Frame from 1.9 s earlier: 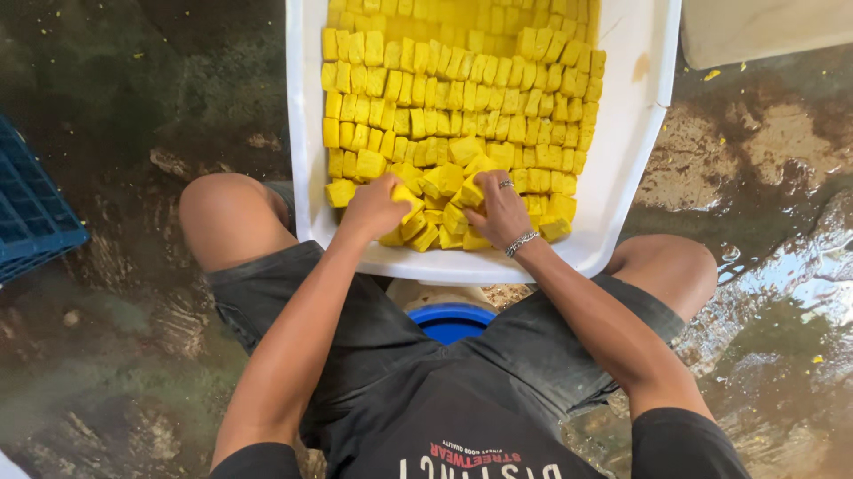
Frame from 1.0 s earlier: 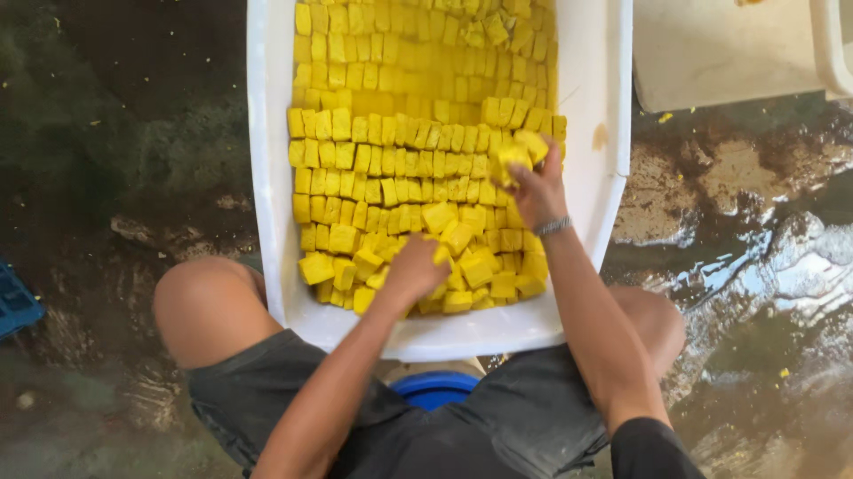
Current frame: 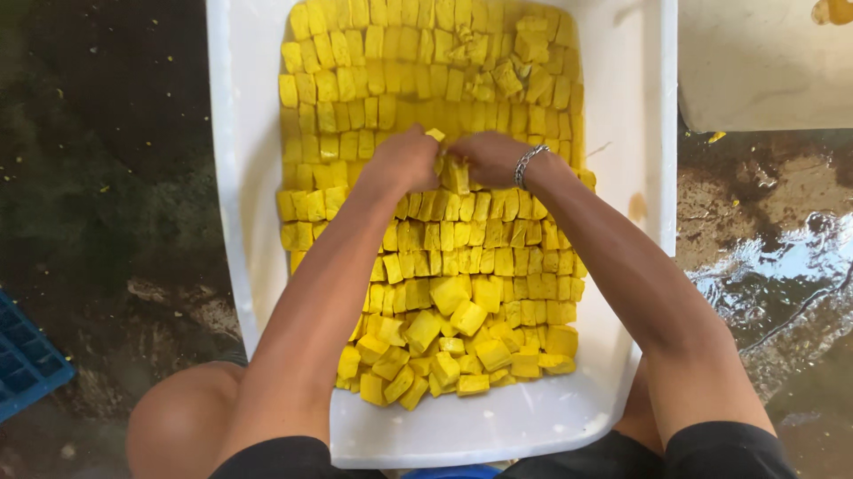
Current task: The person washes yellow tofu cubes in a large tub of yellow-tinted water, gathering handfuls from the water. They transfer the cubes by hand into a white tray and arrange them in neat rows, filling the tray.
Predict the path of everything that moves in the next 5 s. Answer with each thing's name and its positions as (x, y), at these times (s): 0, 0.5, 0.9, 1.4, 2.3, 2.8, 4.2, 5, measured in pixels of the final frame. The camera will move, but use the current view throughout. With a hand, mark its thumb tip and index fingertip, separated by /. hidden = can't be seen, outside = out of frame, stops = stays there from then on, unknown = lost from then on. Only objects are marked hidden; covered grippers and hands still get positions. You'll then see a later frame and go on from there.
handful of yellow tofu cubes: (435, 140) (404, 139) (437, 168) (428, 168) (427, 152) (427, 152) (427, 152) hidden
handful of yellow tofu cubes: hidden hidden hidden hidden hidden (341, 335) (333, 230) (330, 163)
handful of yellow tofu cubes: hidden hidden hidden hidden (474, 311) (444, 260) (444, 171) hidden
left hand: (433, 184)/(430, 159) (410, 153)/(398, 131) (439, 172)/(432, 151) (426, 178)/(424, 153) (355, 302)/(354, 281) (353, 320)/(343, 298) (353, 202)/(342, 167) (312, 127)/(349, 132)
right hand: (469, 172)/(448, 145) (439, 143)/(423, 117) (443, 194)/(445, 159) (434, 191)/(426, 161) (477, 332)/(481, 306) (436, 274)/(445, 249) (441, 202)/(449, 164) (364, 177)/(343, 122)

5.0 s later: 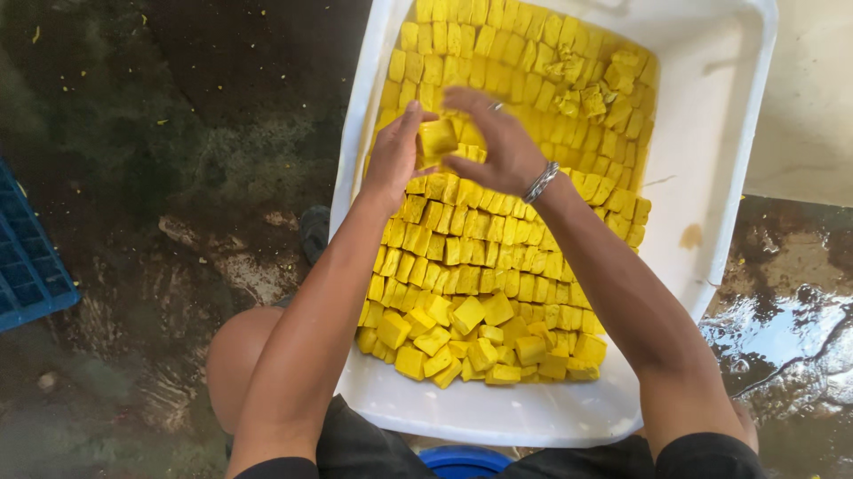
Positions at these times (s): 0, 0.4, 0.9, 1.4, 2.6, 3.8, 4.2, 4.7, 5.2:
handful of yellow tofu cubes: hidden hidden hidden hidden (521, 316) (523, 264) (487, 209) (483, 245) (416, 120)
handful of yellow tofu cubes: hidden hidden hidden hidden (436, 294) (435, 272) (434, 241) (457, 261) (448, 259)
left hand: (413, 106)/(437, 119) (410, 86)/(420, 77) (371, 116)/(376, 111) (418, 287)/(423, 279) (415, 314)/(424, 304) (443, 274)/(435, 254) (425, 233)/(427, 218) (444, 239)/(461, 225) (442, 251)/(447, 234)
right hand: (452, 162)/(452, 107) (448, 170)/(435, 138) (452, 164)/(435, 154) (466, 255)/(448, 247) (515, 329)/(540, 313) (516, 271)/(535, 237) (471, 233)/(497, 188) (475, 271)/(503, 239) (413, 140)/(416, 99)

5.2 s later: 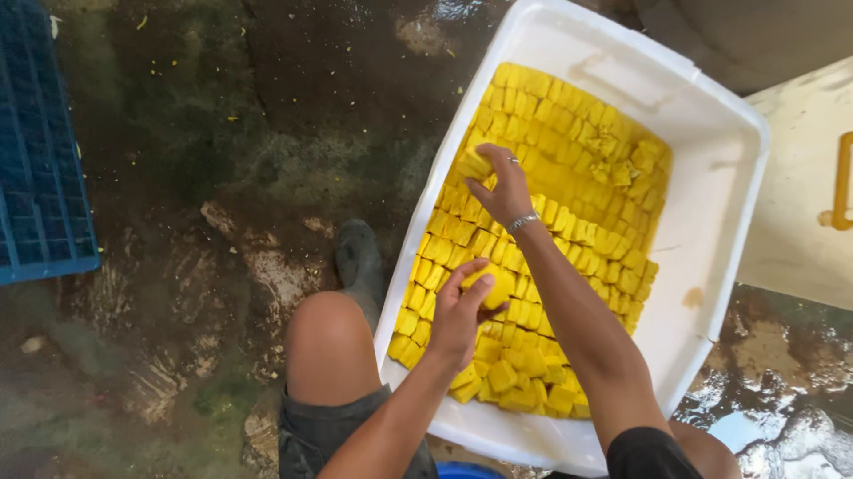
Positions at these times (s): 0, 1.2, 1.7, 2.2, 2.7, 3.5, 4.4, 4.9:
handful of yellow tofu cubes: (489, 285) (529, 310) (515, 351) hidden hidden hidden hidden hidden
handful of yellow tofu cubes: hidden hidden hidden (506, 348) (598, 325) (534, 336) (630, 364) (629, 225)
handful of yellow tofu cubes: hidden hidden hidden (446, 336) (458, 310) (476, 317) (567, 365) (568, 266)
left hand: (487, 275)/(489, 263) (499, 294)/(512, 279) (453, 355)/(454, 336) (444, 343)/(441, 325) (463, 320)/(452, 302) (485, 324)/(477, 302) (578, 336)/(587, 346) (569, 262)/(571, 246)
right hand: (467, 179)/(479, 147) (513, 328)/(544, 299) (517, 367)/(517, 342) (515, 371)/(498, 344) (582, 338)/(608, 311) (529, 360)/(541, 320) (593, 365)/(657, 359) (632, 254)/(632, 218)

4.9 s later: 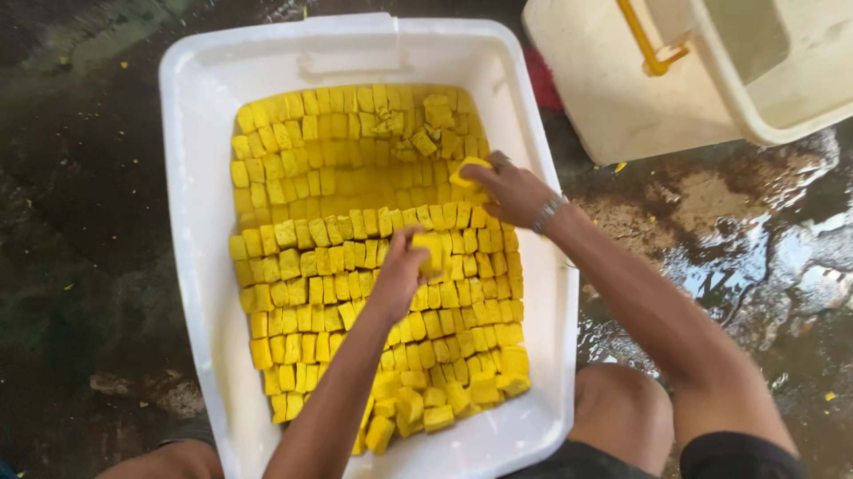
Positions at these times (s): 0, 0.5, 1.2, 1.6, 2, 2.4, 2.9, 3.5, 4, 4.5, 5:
handful of yellow tofu cubes: (471, 178) (455, 186) (444, 187) (439, 193) (470, 192) (474, 189) stops
handful of yellow tofu cubes: (429, 253) (445, 187) (425, 195) (421, 196) (449, 196) (460, 197) (464, 198) (464, 201) (460, 200) (456, 200) hidden
left hand: (425, 250)/(426, 231) (451, 187)/(449, 166) (441, 209)/(423, 181) (426, 195)/(422, 178) (459, 195)/(451, 178) (471, 200)/(460, 183) (468, 201)/(462, 181) (468, 203)/(463, 181) (466, 197)/(459, 190) (460, 197)/(452, 179) (400, 409)/(413, 389)
right hand: (490, 203)/(468, 171) (460, 197)/(447, 182) (446, 215)/(439, 190) (438, 218)/(435, 191) (488, 197)/(483, 182) (496, 206)/(498, 194) (508, 222)/(514, 214) (510, 212)/(486, 175) (489, 193)/(490, 192) (492, 256)/(487, 247) (509, 369)/(501, 353)

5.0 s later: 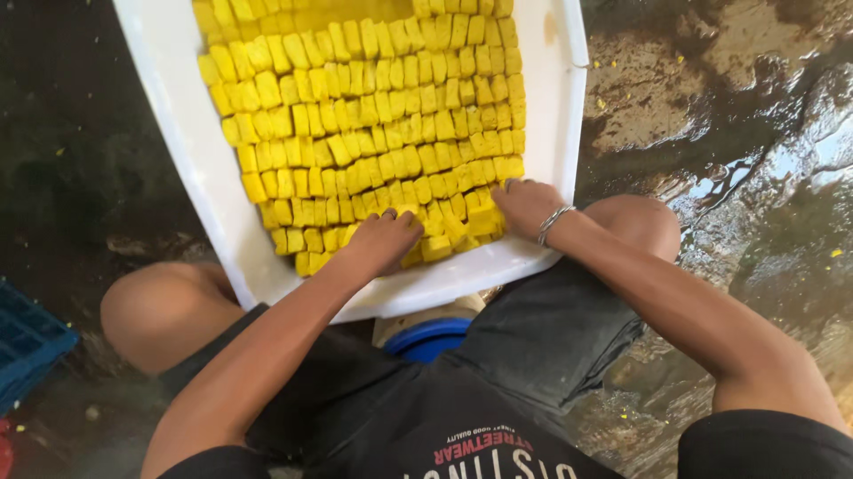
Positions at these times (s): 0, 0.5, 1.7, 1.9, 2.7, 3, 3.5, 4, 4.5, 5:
handful of yellow tofu cubes: hidden (474, 204) (453, 186) (457, 191) (522, 115) (496, 140) (455, 146) (381, 2) (391, 19) hidden
handful of yellow tofu cubes: hidden (366, 203) (358, 217) (363, 255) (383, 255) (387, 253) (376, 210) outside (367, 13) (344, 32)
left hand: (399, 250)/(412, 232) (370, 221)/(353, 204) (366, 240)/(358, 202) (363, 272)/(367, 233) (380, 275)/(379, 238) (389, 272)/(388, 237) (388, 218)/(394, 198) outside (374, 25)/(350, 17) (342, 44)/(339, 17)
right hand: (508, 213)/(501, 199) (490, 225)/(476, 215) (441, 201)/(454, 173) (451, 199)/(463, 172) (516, 124)/(535, 107) (488, 145)/(504, 123) (450, 168)/(455, 138) (397, 28)/(379, 13) (383, 21)/outside (360, 37)/(353, 23)

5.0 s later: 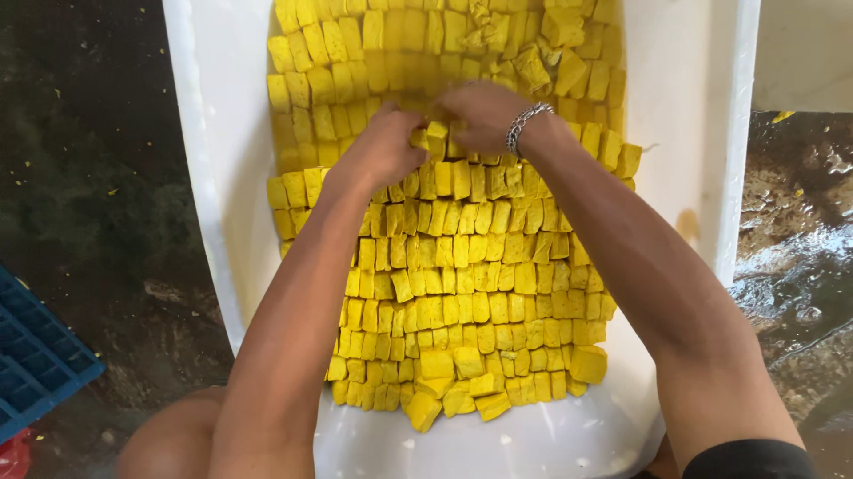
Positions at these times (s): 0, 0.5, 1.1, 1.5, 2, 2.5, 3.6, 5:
handful of yellow tofu cubes: (429, 140) (436, 148) hidden hidden hidden hidden (420, 166) hidden
handful of yellow tofu cubes: hidden hidden hidden (527, 331) (474, 322) (495, 307) (481, 302) (366, 75)
handful of yellow tofu cubes: hidden hidden hidden hidden (446, 326) (434, 328) (390, 312) (328, 89)
left hand: (424, 151)/(426, 119) (431, 158)/(424, 135) (441, 307)/(432, 298) (426, 364)/(419, 342) (444, 363)/(450, 350) (435, 340)/(429, 315) (366, 308)/(373, 285) (318, 88)/(316, 77)
right hand: (446, 145)/(439, 124) (456, 142)/(455, 138) (591, 349)/(591, 338) (524, 349)/(550, 327) (479, 333)/(473, 323) (491, 323)/(497, 296) (465, 328)/(493, 287) (397, 130)/(369, 62)

